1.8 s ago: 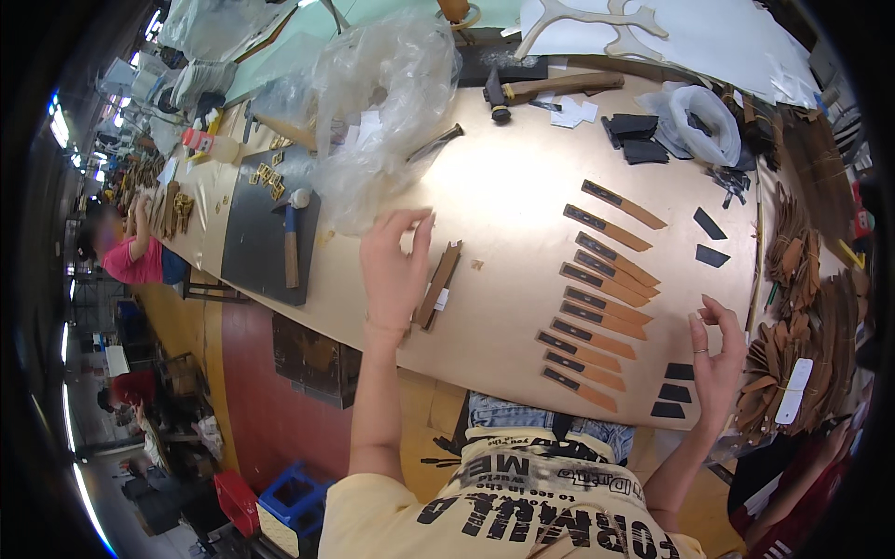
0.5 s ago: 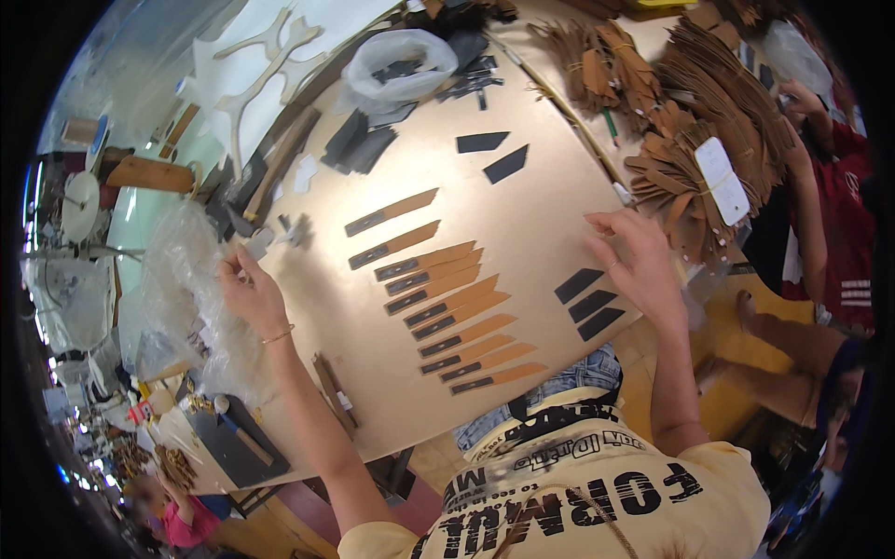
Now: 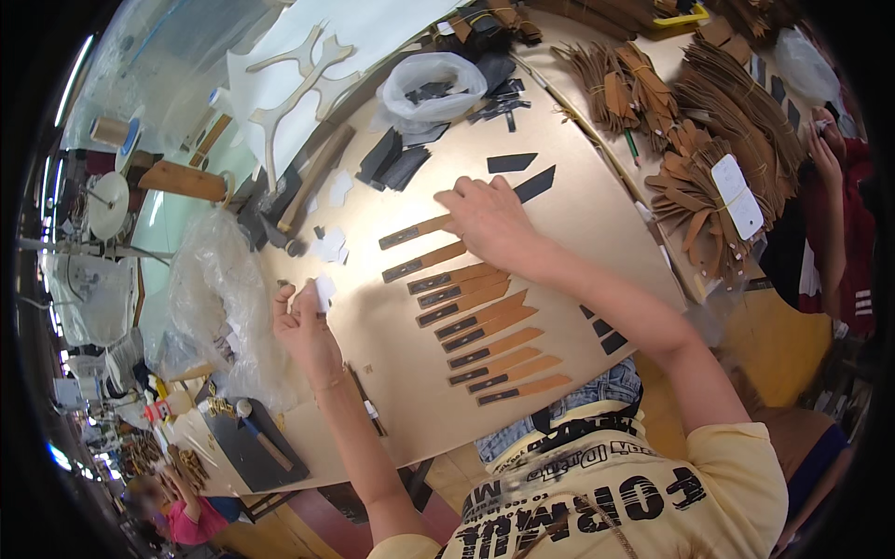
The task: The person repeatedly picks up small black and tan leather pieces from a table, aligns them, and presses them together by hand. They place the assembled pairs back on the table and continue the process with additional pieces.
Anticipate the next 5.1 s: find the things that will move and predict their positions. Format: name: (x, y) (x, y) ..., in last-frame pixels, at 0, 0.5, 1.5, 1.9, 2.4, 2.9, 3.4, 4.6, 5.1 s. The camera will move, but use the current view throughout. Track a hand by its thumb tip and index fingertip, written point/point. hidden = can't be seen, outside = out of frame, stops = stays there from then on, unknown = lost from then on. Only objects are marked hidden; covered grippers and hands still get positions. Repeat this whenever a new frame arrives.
tan leather strip with black end: (418, 231) (462, 202) (557, 310) (513, 322) (598, 348) (594, 312) (594, 309) (596, 306) (599, 303)
small white paper piece: (323, 292) (333, 260) (497, 321) (473, 361) (565, 363) (548, 355) (557, 360) (558, 362) hidden
left hand: (304, 286)/(299, 285) (315, 252)/(311, 256) (544, 332)/(538, 326) (519, 352)/(513, 350) (599, 367)/(586, 354) (570, 339)/(572, 324) (573, 341)/(581, 321) (570, 346)/(582, 318) (569, 359)/(578, 321)
right hand: (451, 227)/(448, 209) (488, 221)/(490, 216) (583, 293)/(565, 285) (620, 283)/(624, 259) (613, 331)/(607, 310) (609, 311)/(611, 284) (608, 303)/(613, 279) (607, 303)/(619, 282) (617, 295)/(624, 270)

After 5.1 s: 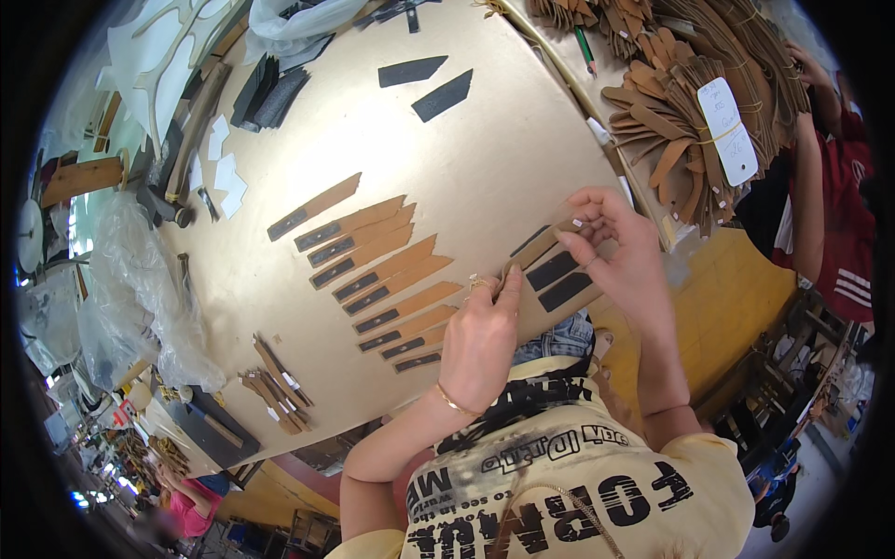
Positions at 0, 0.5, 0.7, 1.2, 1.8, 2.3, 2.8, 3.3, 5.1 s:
tan leather strip with black end: (537, 247) (538, 247) (537, 247) (546, 244) (539, 250) (540, 250) (540, 243) (549, 242) (273, 364)
small white paper piece: hidden hidden hidden (507, 287) (517, 287) (524, 277) (533, 274) (520, 249) (281, 389)
left hand: (502, 313)/(512, 266) (502, 311)/(514, 268) (503, 306)/(514, 267) (502, 284)/(513, 265) (490, 289)/(517, 250) (500, 286)/(514, 275) (489, 275)/(518, 259) (495, 265)/(508, 250) (306, 354)/(291, 348)
right hand: (561, 237)/(571, 205) (575, 240)/(574, 214) (576, 260)/(557, 228) (532, 277)/(524, 241) (552, 244)/(553, 228) (547, 245)/(550, 230) (545, 247)/(546, 228) (549, 286)/(538, 259) (497, 224)/(485, 179)

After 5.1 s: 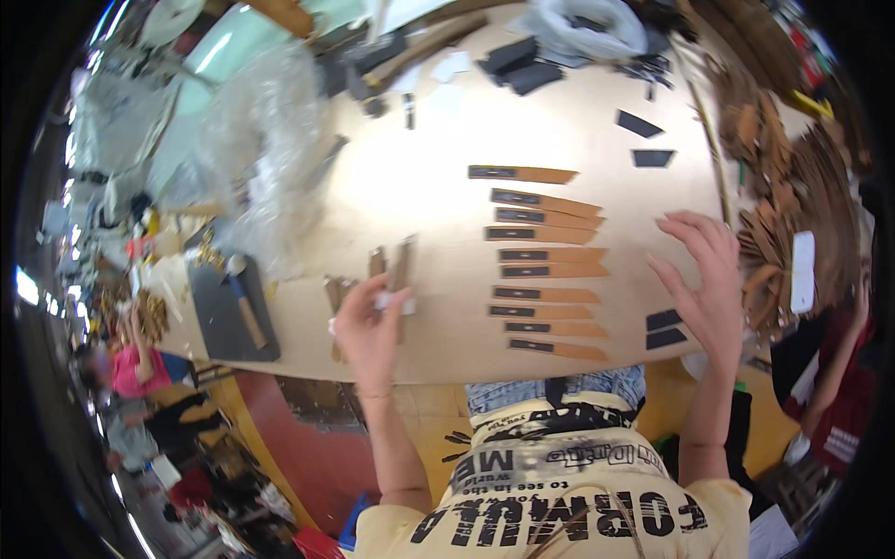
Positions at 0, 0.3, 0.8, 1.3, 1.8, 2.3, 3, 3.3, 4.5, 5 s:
tan leather strip with black end: (403, 279) (380, 292) stops
tan leather strip with black end: (523, 175) (523, 175) (523, 175) (523, 175) (523, 175) (525, 163) (638, 276) (622, 209) (652, 308) (651, 304)
small white paper piece: (406, 305) (383, 310) stops
black angled leather piece: (663, 320) (663, 320) (660, 312) (659, 292) stops
black angled leather piece: (666, 338) (666, 338) (666, 338) (666, 337) (666, 338) (662, 320) stops
black angled leather piece: (653, 158) (653, 158) (653, 158) (653, 158) (653, 158) (653, 158) (653, 158) (638, 165) (656, 189) (656, 189)
left hand: (414, 293)/(400, 280) (371, 291)/(355, 281) (525, 295)/(526, 272) (496, 285)/(494, 266) (493, 183)/(492, 162) (494, 161)/(495, 154) (636, 283)/(635, 258) (603, 223)/(608, 210) (615, 321)/(610, 314) (618, 315)/(612, 311)
right hand: (657, 262)/(667, 227) (677, 297)/(690, 278) (661, 316)/(678, 303) (662, 340)/(676, 329) (656, 348)/(672, 332) (657, 331)/(674, 309) (663, 286)/(670, 228) (638, 209)/(650, 169) (666, 316)/(672, 294) (666, 312)/(679, 283)

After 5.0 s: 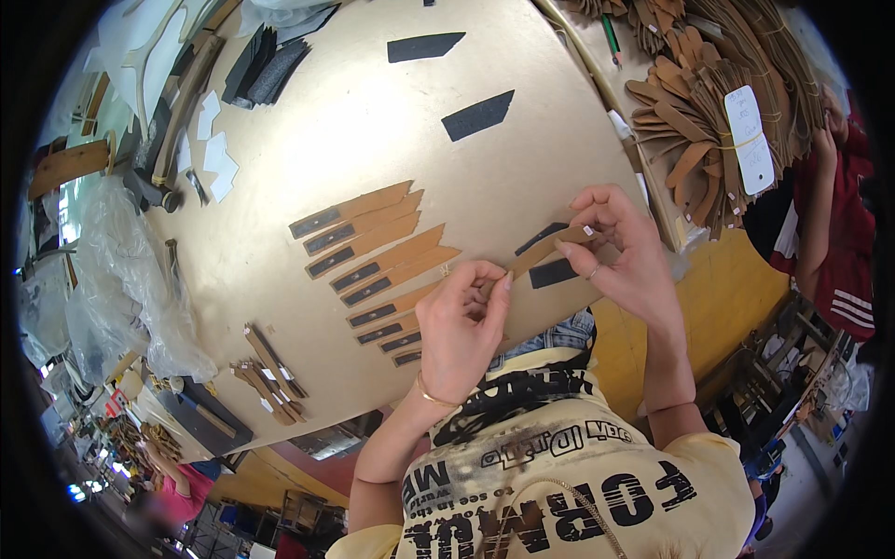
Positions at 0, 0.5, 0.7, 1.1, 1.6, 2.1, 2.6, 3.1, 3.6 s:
tan leather strip with black end: (544, 250) (542, 248) (540, 248) (543, 245) (545, 243) (505, 195) (528, 181) (522, 188) (528, 185)
black angled leather piece: (540, 238) (540, 238) (540, 238) (540, 238) (540, 238) (504, 188) (515, 188) (525, 187) (515, 193)
left hand: (506, 279)/(497, 277) (504, 276)/(497, 277) (506, 276)/(502, 270) (510, 289)/(516, 263) (510, 288)/(516, 260) (474, 226)/(476, 207) (520, 185)/(512, 161) (515, 215)/(506, 204) (392, 190)/(374, 181)
right hand: (568, 250)/(574, 209) (565, 248)/(576, 207) (565, 248)/(576, 206) (566, 244)/(579, 200) (570, 234)/(591, 196) (559, 166)/(567, 140) (524, 174)/(522, 143) (535, 178)/(531, 132) (532, 183)/(529, 139)

